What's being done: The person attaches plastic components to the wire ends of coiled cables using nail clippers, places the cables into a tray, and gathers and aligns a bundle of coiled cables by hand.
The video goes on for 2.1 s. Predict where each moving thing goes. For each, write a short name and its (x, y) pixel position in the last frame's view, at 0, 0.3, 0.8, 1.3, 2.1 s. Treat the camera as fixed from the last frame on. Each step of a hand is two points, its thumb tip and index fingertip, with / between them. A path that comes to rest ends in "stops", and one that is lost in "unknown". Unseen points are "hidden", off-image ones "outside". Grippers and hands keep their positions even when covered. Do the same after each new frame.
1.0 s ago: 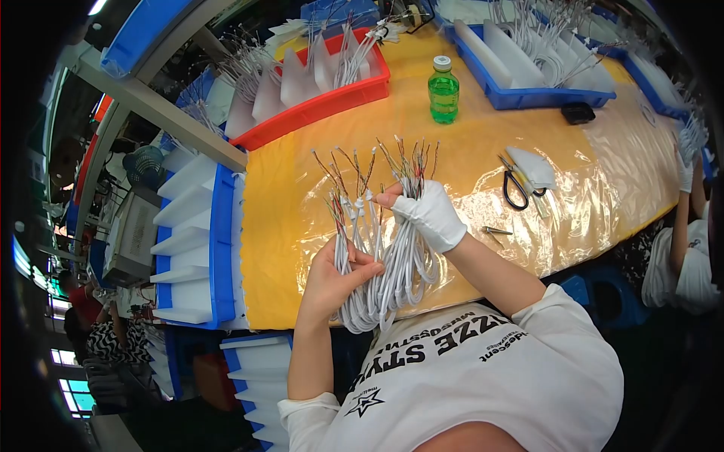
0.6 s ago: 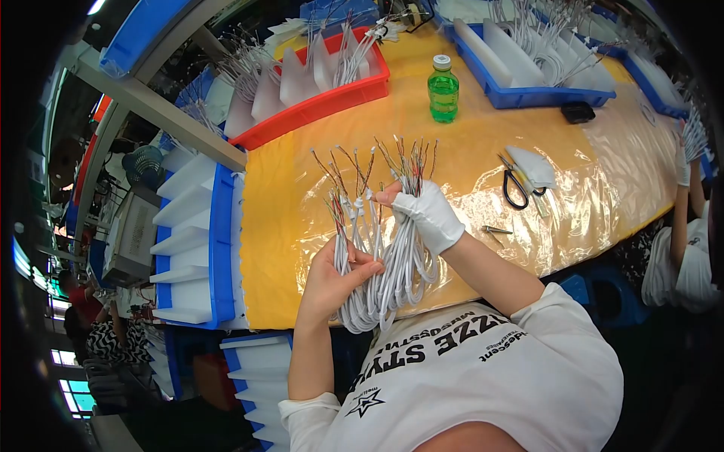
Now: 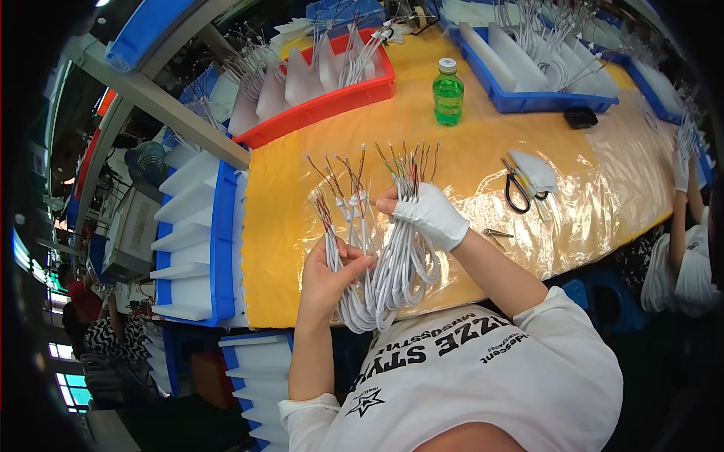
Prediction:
bundle of coiled white cables: (405, 246) (413, 224) (394, 220) stops
bundle of coiled white cables: (353, 260) (340, 268) (341, 270) (344, 273) (346, 273)
left hand: (368, 260)/(346, 254) (347, 257)/(328, 243) (350, 265)/(333, 237) (358, 262)/(346, 236) (364, 275)/(353, 246)
right hand: (381, 204)/(385, 210) (374, 171)/(402, 203) (357, 184)/(364, 182) (348, 214)/(349, 213) (347, 219)/(349, 216)

